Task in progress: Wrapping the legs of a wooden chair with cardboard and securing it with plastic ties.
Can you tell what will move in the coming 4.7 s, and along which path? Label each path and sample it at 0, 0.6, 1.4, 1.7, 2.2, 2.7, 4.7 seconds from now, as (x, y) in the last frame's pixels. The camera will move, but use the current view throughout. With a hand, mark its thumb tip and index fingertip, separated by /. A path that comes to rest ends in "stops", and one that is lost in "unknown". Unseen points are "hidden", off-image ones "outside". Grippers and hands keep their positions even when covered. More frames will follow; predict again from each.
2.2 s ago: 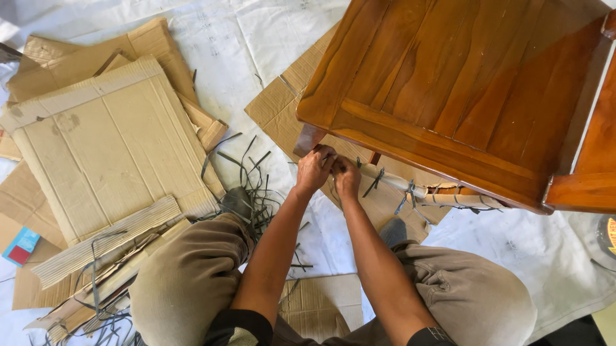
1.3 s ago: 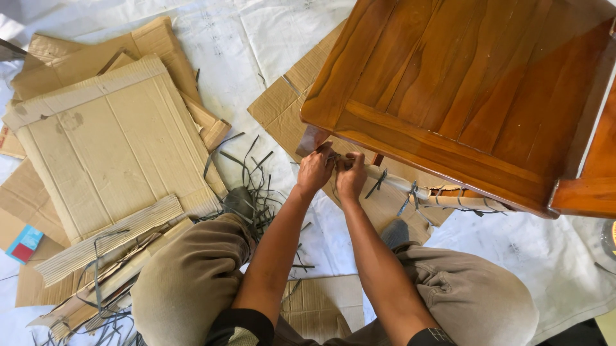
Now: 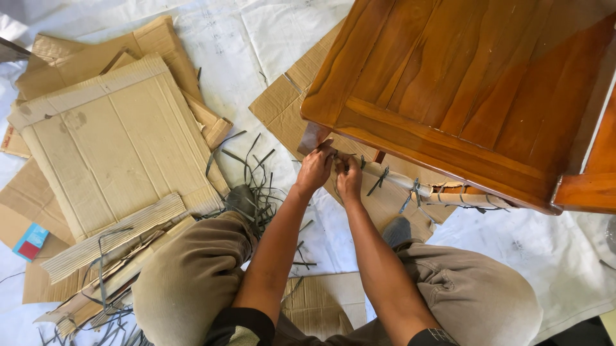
wooden chair: (457, 88) (457, 88) (457, 88) (457, 88) (457, 88) (457, 88) (540, 94)
large flat brown cardboard sheet: (383, 197) (383, 197) (383, 197) (383, 197) (383, 197) (383, 197) (379, 125)
left hand: (332, 157)/(336, 153) (334, 156)/(336, 154) (328, 154)/(330, 143) (332, 153)/(335, 145) (328, 161)/(336, 147) (304, 168)/(302, 157) (386, 184)/(371, 151)
right hand: (338, 158)/(337, 159) (337, 160)/(338, 160) (337, 177)/(335, 177) (336, 183)/(335, 182) (339, 199)/(339, 206) (374, 224)/(369, 227) (473, 198)/(472, 201)

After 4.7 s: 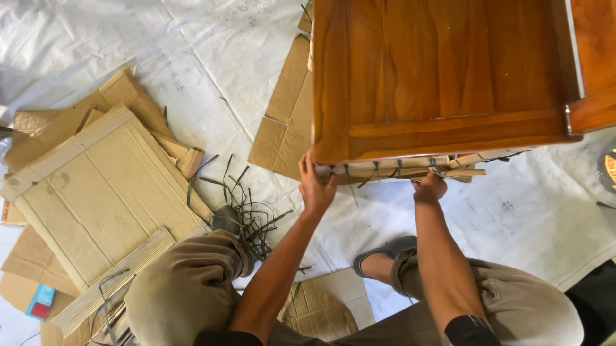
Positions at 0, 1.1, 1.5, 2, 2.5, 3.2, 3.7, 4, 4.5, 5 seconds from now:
wooden chair: (438, 62) (503, 92) (524, 92) (515, 100) (435, 66) (329, 44) (290, 70) stops
large flat brown cardboard sheet: (294, 125) (283, 117) stops
left hand: (335, 177)/(313, 150) (416, 216)/(424, 192) (414, 78)/(390, 80) (432, 81)/(408, 72) (354, 68)/(346, 66) (243, 71)/(240, 64) (270, 165)/(267, 164) (272, 181)/(267, 179) (266, 198)/(263, 194) (250, 216)/(250, 211)
right hand: (430, 170)/(432, 173) (444, 206)/(440, 205) (585, 202)/(564, 163) (572, 207)/(554, 172) (512, 164)/(491, 137) (427, 120)/(398, 94) (380, 148)/(377, 141) (332, 183)/(328, 188) (272, 211)/(273, 215) (252, 225)/(254, 229)

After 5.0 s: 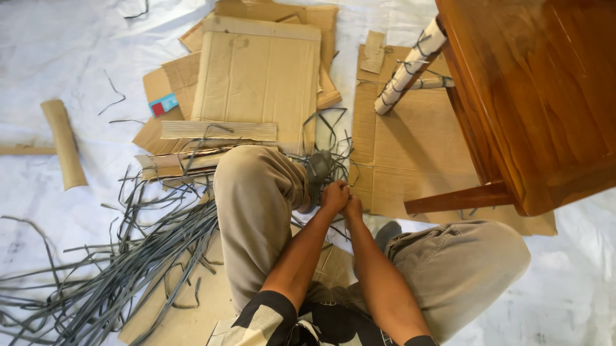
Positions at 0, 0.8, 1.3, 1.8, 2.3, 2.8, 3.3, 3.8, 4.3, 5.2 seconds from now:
pale folded cardboard strip: hidden (225, 168) (225, 168) (225, 168) (225, 168) (224, 167) (248, 170) (233, 157) (245, 152) (253, 151)
bunch of corrugated cardboard strips: (188, 163) (188, 163) (188, 163) (188, 163) (188, 163) (189, 180) (205, 179) (205, 167) (214, 160) (220, 172)
left hand: (346, 188)/(347, 186) (291, 192)/(293, 189) (253, 187)/(254, 184) (228, 177)/(216, 172) (231, 179)/(225, 180) (227, 179)/(225, 178) (259, 169)/(255, 176) (253, 161)/(242, 159) (253, 166)/(250, 168) (259, 167)/(257, 167)
right hand: (341, 195)/(336, 201) (305, 202)/(306, 204) (297, 208)/(299, 209) (298, 207)/(300, 207) (298, 208)/(300, 209) (299, 209)/(301, 210) (288, 186)/(294, 174) (294, 166)/(294, 165) (298, 167)/(305, 167) (320, 161)/(321, 158)

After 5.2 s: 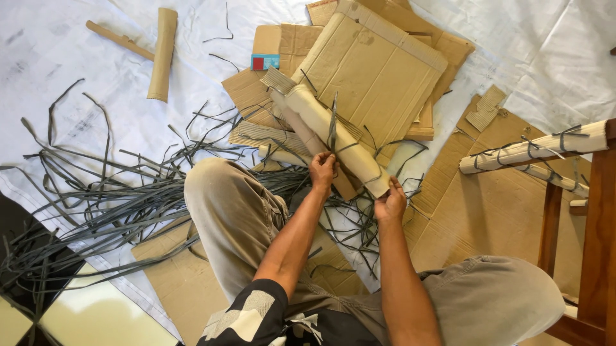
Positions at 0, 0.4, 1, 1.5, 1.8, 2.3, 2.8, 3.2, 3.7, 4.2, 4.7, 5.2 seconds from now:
curled brown cardboard strip with printed inside: (313, 142) (313, 142) (313, 142) (313, 142) (324, 134) (343, 128) (347, 121) (344, 121) (339, 142) (368, 140) (354, 158) (443, 206)
pale folded cardboard strip: (340, 140) (344, 144) (355, 135) (389, 147) stops
bunch of corrugated cardboard strips: (300, 144) (295, 151) (295, 148) (295, 151) (296, 151) (298, 137) (301, 139) (298, 138) (296, 137) (302, 127) (306, 122) (306, 122)
left hand: (334, 155)/(331, 154) (332, 157)/(329, 153) (326, 170)/(322, 165) (325, 176)/(319, 174) (322, 177)/(316, 174) (324, 163)/(314, 154) (327, 163)/(314, 151) (325, 167)/(313, 157) (311, 174)/(304, 158) (337, 164)/(330, 151) (353, 160)/(347, 155) (440, 221)/(433, 187)
right hand: (393, 180)/(394, 176) (390, 187)/(393, 182) (388, 185)/(410, 184) (360, 187)/(365, 182) (358, 186)/(358, 177) (374, 177)/(371, 177) (360, 177)/(365, 171) (363, 176)/(364, 168) (350, 189)/(359, 180) (365, 191)/(366, 186) (365, 211)/(364, 205) (399, 239)/(397, 236)

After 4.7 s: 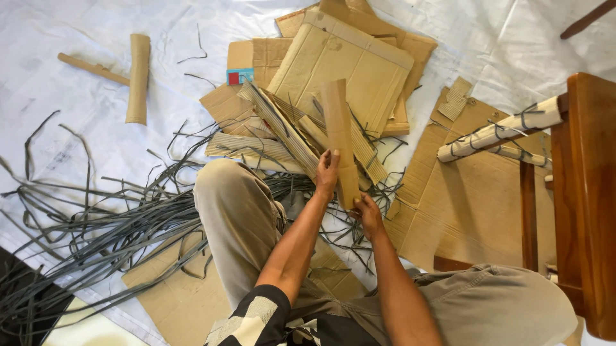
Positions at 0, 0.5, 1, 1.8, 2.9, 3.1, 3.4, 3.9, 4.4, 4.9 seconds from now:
curled brown cardboard strip with printed inside: (340, 142) (420, 177) (454, 231) (486, 285) (479, 277) (479, 277) (477, 276) (466, 268) stops
left hand: (338, 150)/(332, 148) (424, 193)/(414, 164) (453, 250)/(457, 221) (483, 299)/(500, 269) (474, 290)/(482, 260) (472, 288)/(479, 257) (468, 287)/(475, 249) (407, 257)/(409, 237) (377, 225)/(374, 214) (369, 215)/(367, 203)
right hand: (356, 198)/(354, 193) (391, 223)/(388, 221) (423, 239)/(423, 230) (480, 301)/(495, 298) (466, 297)/(485, 301) (465, 297)/(487, 302) (454, 294)/(470, 299) (402, 264)/(400, 261) (374, 236)/(373, 232) (376, 239)/(374, 235)

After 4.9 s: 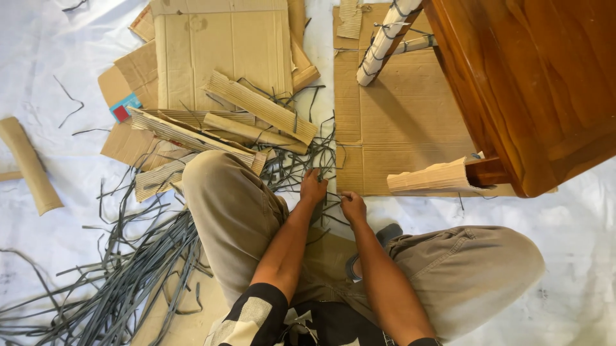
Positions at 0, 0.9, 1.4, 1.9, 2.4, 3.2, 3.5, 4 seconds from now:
curled brown cardboard strip with printed inside: (433, 178) (433, 178) (426, 180) (438, 180) (453, 176) (456, 175) stops
dark plastic tie: (332, 194) (384, 190) (391, 182) (440, 203) (507, 195) (469, 198) (464, 188) (463, 155)
left hand: (327, 179)/(320, 169) (377, 205)/(382, 205) (402, 193)/(399, 178) (440, 199)/(431, 160) (462, 194)/(466, 161) (466, 192)/(471, 156) (460, 181)/(466, 149) (467, 138)/(463, 141)
right hand: (343, 198)/(342, 194) (391, 173)/(386, 169) (402, 194)/(397, 197) (442, 217)/(438, 216) (519, 201)/(515, 197) (465, 178)/(478, 178) (461, 173)/(482, 170) (464, 174)/(483, 170)

